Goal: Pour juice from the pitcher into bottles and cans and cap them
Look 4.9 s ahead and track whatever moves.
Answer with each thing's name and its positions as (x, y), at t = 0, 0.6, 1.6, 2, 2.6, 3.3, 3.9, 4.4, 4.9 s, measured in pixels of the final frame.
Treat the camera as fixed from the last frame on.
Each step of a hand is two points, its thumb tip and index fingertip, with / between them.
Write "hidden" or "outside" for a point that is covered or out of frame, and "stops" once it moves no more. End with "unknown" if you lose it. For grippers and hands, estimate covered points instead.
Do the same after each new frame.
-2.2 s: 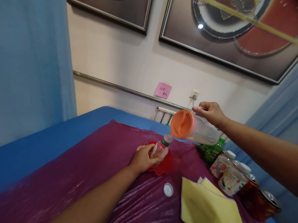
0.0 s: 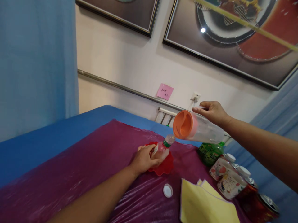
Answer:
clear pitcher with orange lid: (198, 128) (197, 128) (196, 128) (196, 127) (196, 126) (196, 127) (194, 128) (192, 127) (190, 124)
right hand: (191, 109)/(209, 112) (190, 109)/(207, 112) (189, 108)/(207, 110) (188, 108)/(207, 110) (188, 108)/(207, 110) (187, 109)/(204, 111) (185, 110)/(203, 110) (181, 111)/(199, 111) (177, 111)/(194, 109)

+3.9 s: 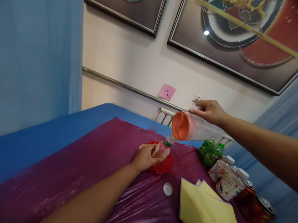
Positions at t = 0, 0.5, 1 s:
right hand: (188, 111)/(206, 112) (184, 111)/(201, 112) (181, 111)/(197, 110)

